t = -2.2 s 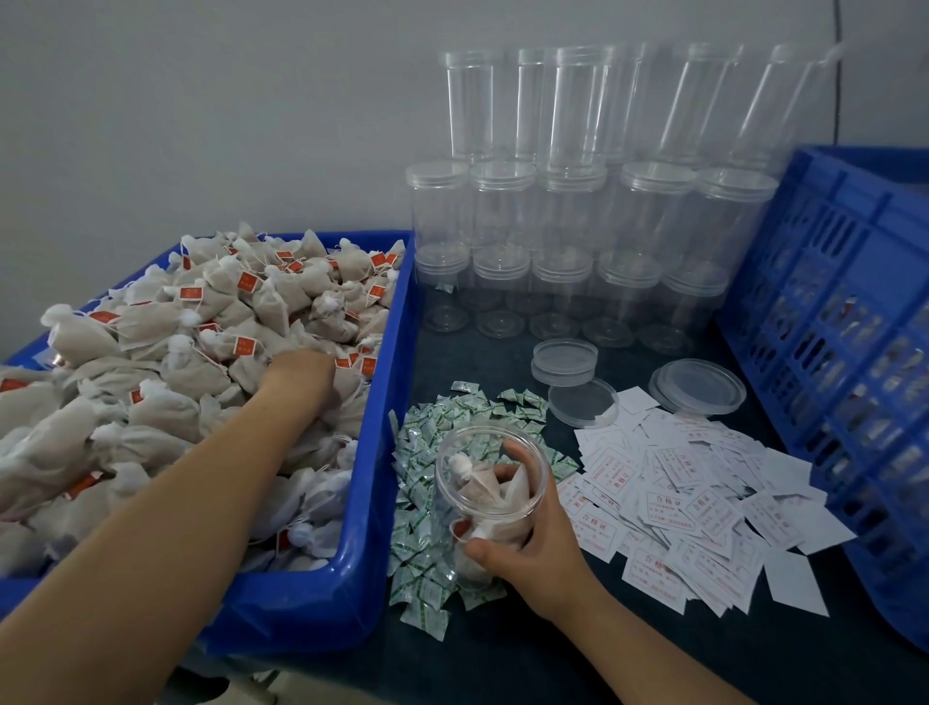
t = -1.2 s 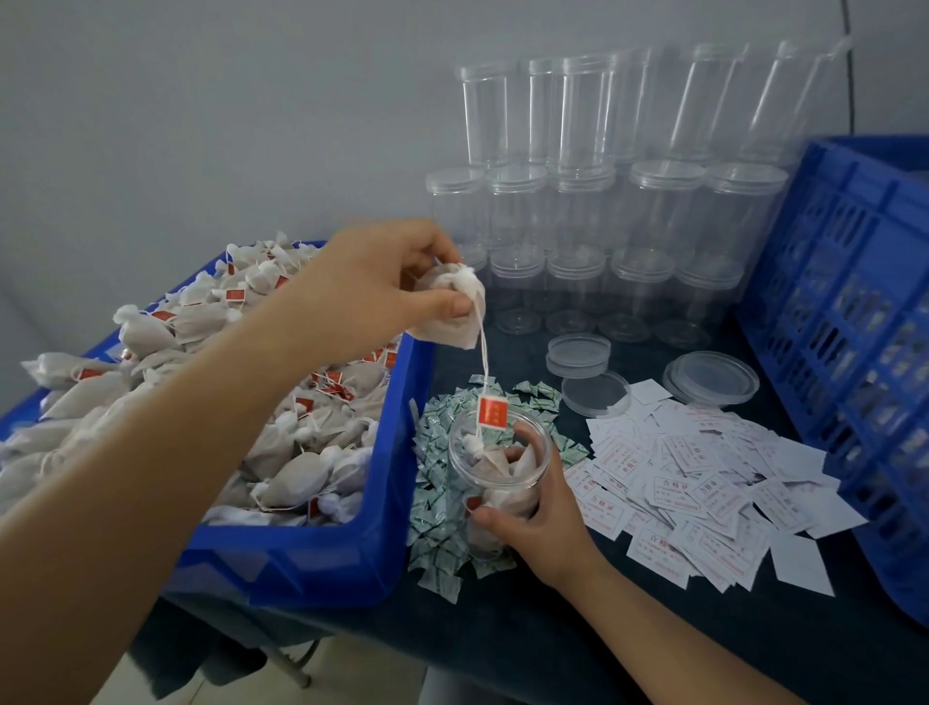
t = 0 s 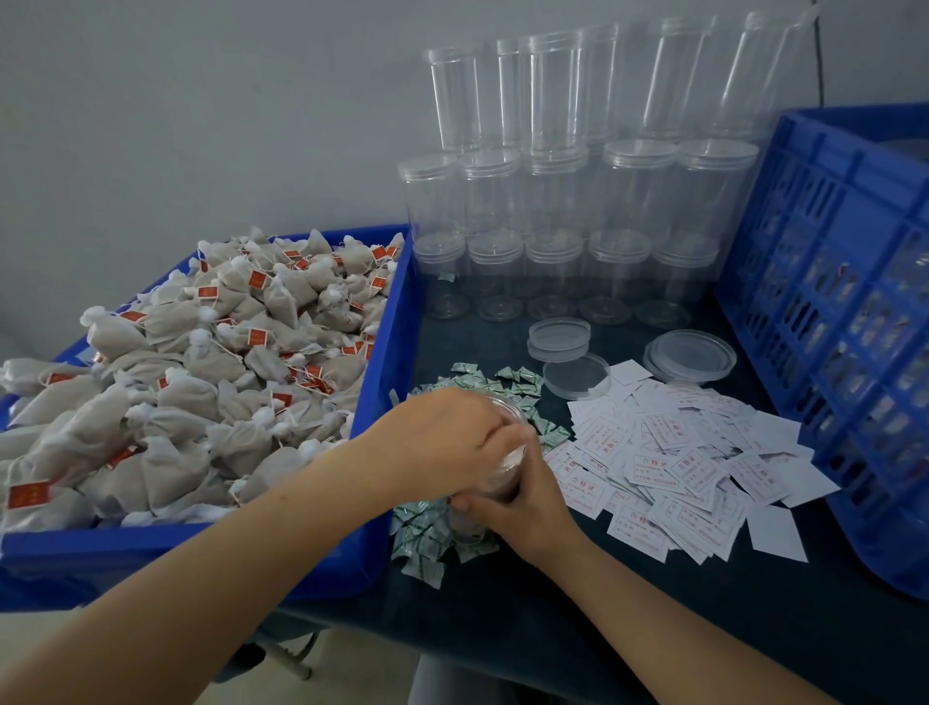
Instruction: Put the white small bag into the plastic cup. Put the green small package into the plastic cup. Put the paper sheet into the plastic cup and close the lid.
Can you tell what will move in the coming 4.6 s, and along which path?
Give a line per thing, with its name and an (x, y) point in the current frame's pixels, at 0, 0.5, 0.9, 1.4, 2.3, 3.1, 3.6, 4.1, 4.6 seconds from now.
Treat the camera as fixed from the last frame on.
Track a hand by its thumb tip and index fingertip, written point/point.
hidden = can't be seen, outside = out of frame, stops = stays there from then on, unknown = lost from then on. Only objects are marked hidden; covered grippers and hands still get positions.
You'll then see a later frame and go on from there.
clear plastic cup with white bags: (486, 472) (548, 479) (557, 490) (554, 490) (553, 495) (582, 488) (752, 507) (736, 511) (732, 511)
small white bag with red tag: (517, 434) (559, 462) (567, 476) (565, 479) (561, 481) (591, 477) (765, 504) (750, 508) (746, 511)
small green packet: hidden hidden hidden (444, 403) (592, 428) (594, 474) (761, 496) (751, 500) (743, 500)
white paper slip with red print: hidden hidden hidden hidden hidden hidden (645, 434) (648, 430) (667, 407)
left hand: (523, 424)/(488, 459) (521, 364)/(523, 363) (471, 438)/(470, 428) (450, 418)/(460, 418) (574, 415)/(581, 411) (561, 324)/(559, 341) (654, 452)/(639, 441) (642, 437)/(638, 428) (645, 400)/(642, 407)
right hand: (448, 490)/(480, 406) (525, 523)/(552, 424) (537, 537)/(562, 434) (534, 538)/(561, 433) (532, 534)/(560, 437) (552, 536)/(587, 428) (700, 562)/(761, 449) (692, 565)/(746, 459) (693, 567)/(732, 458)

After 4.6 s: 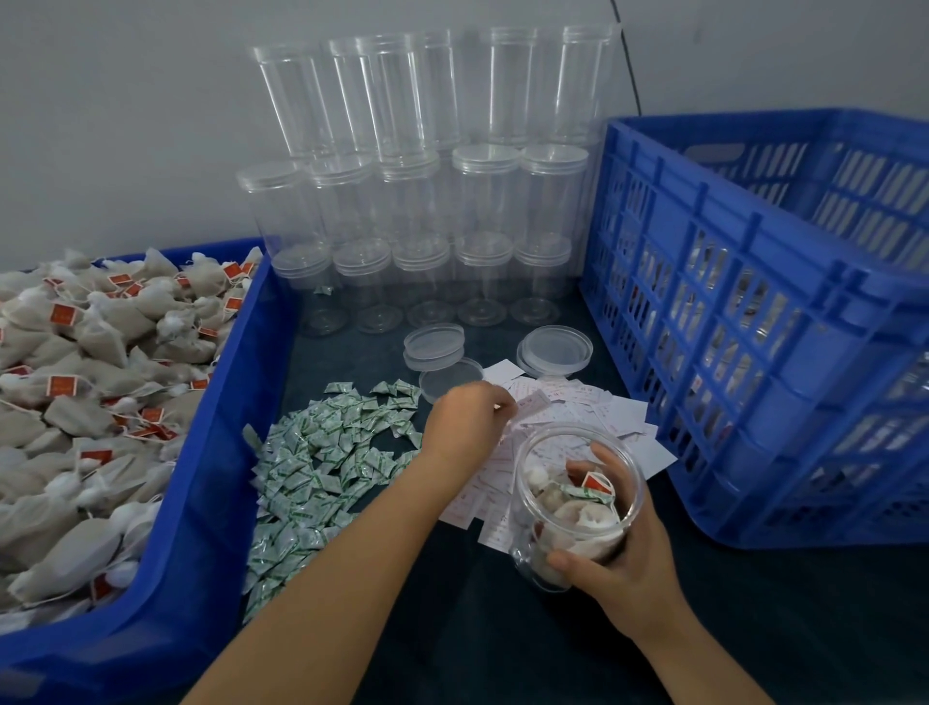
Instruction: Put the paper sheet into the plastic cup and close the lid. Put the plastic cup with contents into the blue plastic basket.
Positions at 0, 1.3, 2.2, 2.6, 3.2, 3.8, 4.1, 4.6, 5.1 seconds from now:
clear plastic cup with white bags: (572, 506) (580, 510) (590, 515) (833, 185) outside (920, 188) (921, 192) (902, 223) (928, 194)
white paper slip with red print: (528, 406) (565, 491) (573, 503) hidden hidden hidden hidden hidden hidden
left hand: (508, 402)/(508, 408) (575, 440)/(546, 378) (609, 588)/(575, 462) (741, 362)/(665, 219) (729, 215)/(683, 153) (716, 262)/(686, 214) (710, 269)/(683, 223) (707, 272)/(681, 225) (693, 283)/(675, 232)
right hand: (541, 569)/(571, 454) (540, 559)/(574, 449) (590, 577)/(524, 406) (748, 206)/(598, 121) (875, 34)/outside (831, 200)/(853, 176) (823, 192)/(865, 180) (825, 205)/(868, 183) (863, 184)/(916, 164)

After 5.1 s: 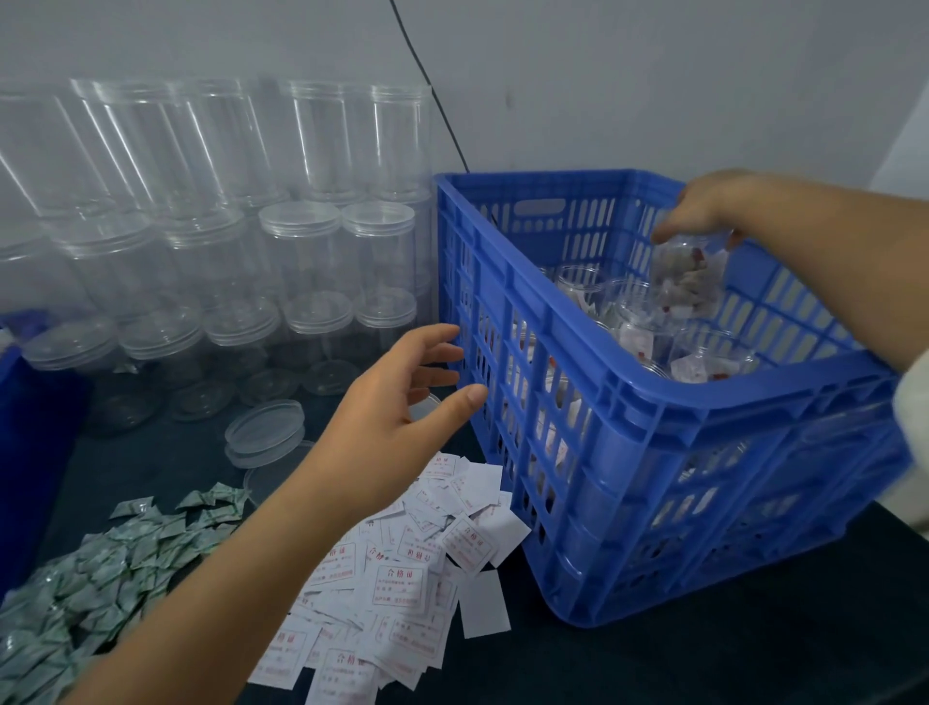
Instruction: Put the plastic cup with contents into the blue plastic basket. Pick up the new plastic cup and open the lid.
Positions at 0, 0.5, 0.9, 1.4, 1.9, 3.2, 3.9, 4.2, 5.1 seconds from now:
clear plastic cup with white bags: (690, 272) (617, 232) (580, 255) (580, 292) (547, 274) hidden hidden hidden hidden
clear plastic cup: (382, 265) (382, 265) (382, 265) (382, 265) (382, 265) (373, 239) (138, 539) (131, 577) outside
clear plastic screw lid: (379, 217) (379, 217) (379, 217) (379, 217) (379, 217) (373, 189) (199, 500) (192, 515) (66, 438)
left hand: (485, 390)/(472, 323) (485, 379)/(473, 315) (458, 364)/(446, 304) (457, 373)/(443, 315) (440, 377)/(428, 319) (109, 441)/(115, 364) (213, 576)/(69, 460) (207, 611)/(112, 500) outside/(210, 523)
right hand: (654, 242)/(691, 223) (599, 211)/(630, 173) (569, 250)/(586, 219) (568, 312)/(571, 284) (546, 218)/(552, 197) (342, 214)/(383, 167) (81, 447)/(161, 543) (82, 498)/(155, 515) (27, 473)/outside

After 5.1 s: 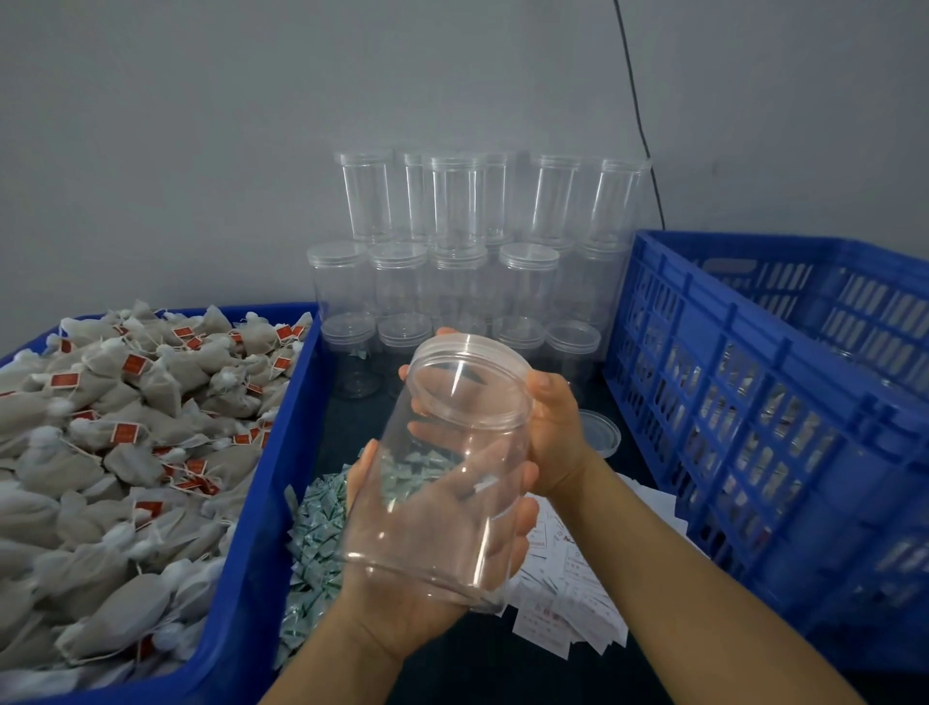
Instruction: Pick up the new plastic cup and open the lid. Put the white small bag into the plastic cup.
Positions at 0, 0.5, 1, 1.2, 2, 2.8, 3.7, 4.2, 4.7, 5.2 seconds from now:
clear plastic cup: (440, 480) (407, 467) (418, 474) (415, 486) (431, 514) (421, 454) (347, 573) stops
clear plastic screw lid: (472, 371) (474, 458) (479, 465) (482, 454) (586, 425) (522, 419) stops
left hand: (412, 429)/(538, 445) (397, 537)/(438, 445) (411, 537)/(440, 442) (463, 546)/(442, 430) (467, 548)/(411, 448) (468, 506)/(404, 398) (181, 481)/(165, 442) (153, 485)/(146, 485) (157, 488)/(140, 470) (183, 464)/(134, 480)
right hand: (503, 377)/(412, 351) (469, 391)/(450, 454) (456, 423)/(446, 430) (464, 439)/(444, 412) (558, 422)/(605, 395) (429, 491)/(441, 378) (286, 650)/(346, 498) (281, 640)/(334, 504) (280, 643)/(335, 507) (282, 648)/(339, 507)

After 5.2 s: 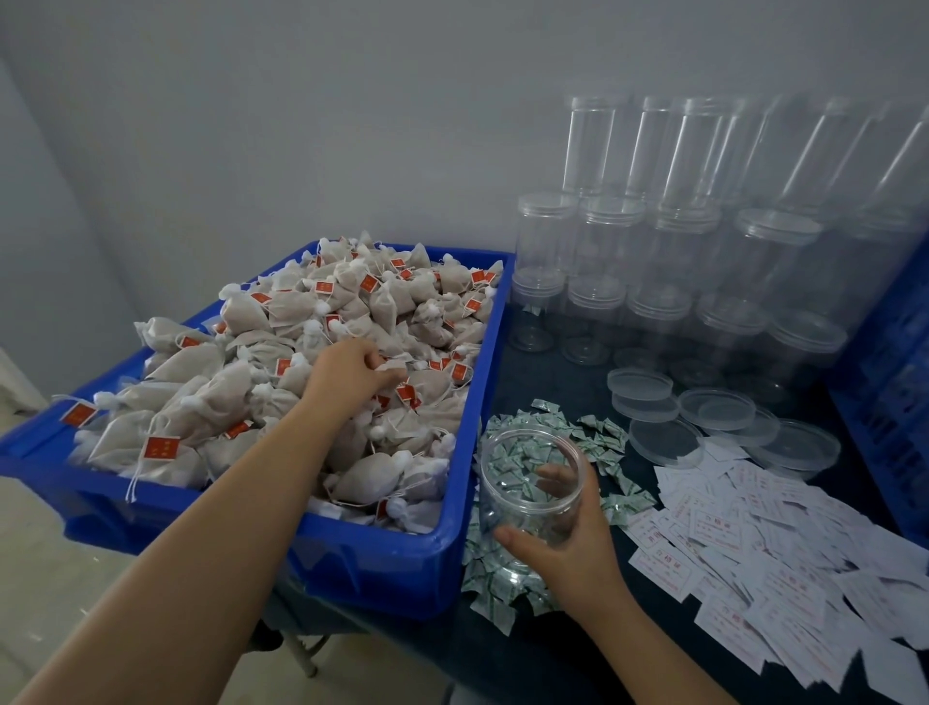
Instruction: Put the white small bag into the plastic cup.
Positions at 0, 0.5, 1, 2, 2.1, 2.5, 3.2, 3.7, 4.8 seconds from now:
small white bag with red tag: (383, 378) (455, 344) (531, 433) (522, 530) (521, 540) stops
small white bag with red tag: hidden hidden hidden hidden hidden (423, 475) (425, 460) (427, 415) (550, 481)
left hand: (403, 373)/(372, 376) (479, 336)/(448, 329) (560, 434)/(537, 410) unknown
right hand: (489, 549)/(545, 444) (489, 549)/(547, 444) (493, 537)/(542, 445) (484, 539)/(541, 438) (485, 539)/(537, 445) (492, 556)/(543, 448) (492, 552)/(548, 450) (492, 553)/(547, 447) (487, 528)/(540, 440)

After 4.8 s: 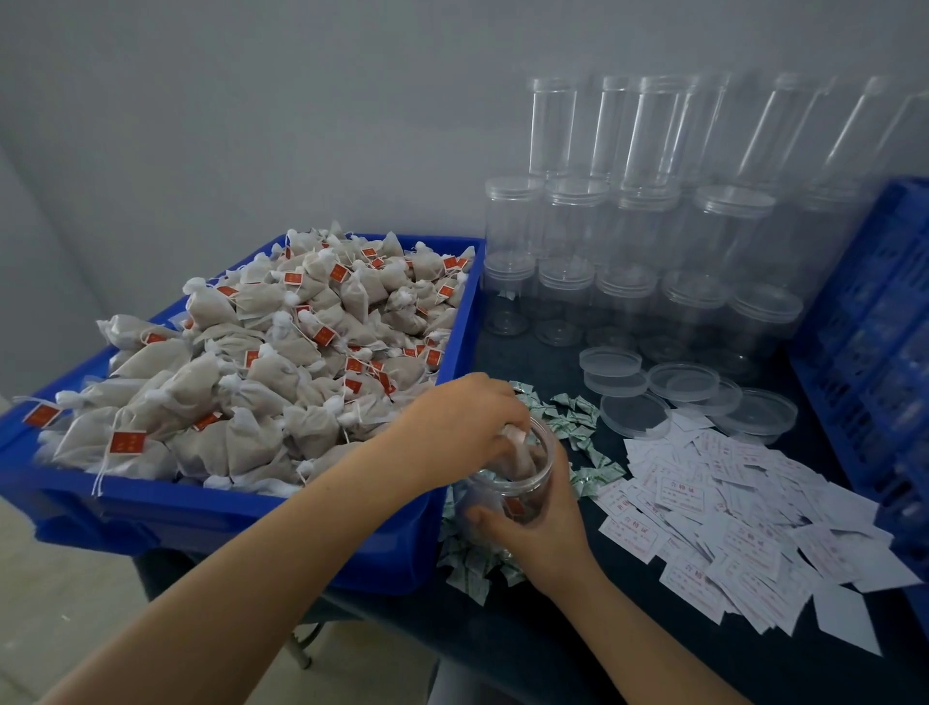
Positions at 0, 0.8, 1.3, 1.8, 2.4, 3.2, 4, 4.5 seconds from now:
small white bag with red tag: (512, 454) (503, 504) (502, 498) (499, 499) (502, 497) hidden hidden hidden
small white bag with red tag: hidden hidden (408, 433) (408, 433) (407, 411) (529, 434) (515, 477) (507, 503)
left hand: (517, 429)/(533, 424) (521, 469)/(525, 477) (418, 379)/(422, 373) (421, 445)/(434, 416) (410, 403)/(409, 405) (529, 417)/(537, 409) unknown
right hand: (458, 504)/(509, 417) (457, 505)/(508, 421) (464, 531)/(515, 426) (463, 529)/(516, 430) (464, 529)/(517, 429) (465, 509)/(509, 424) (463, 519)/(509, 426) (459, 519)/(513, 422)

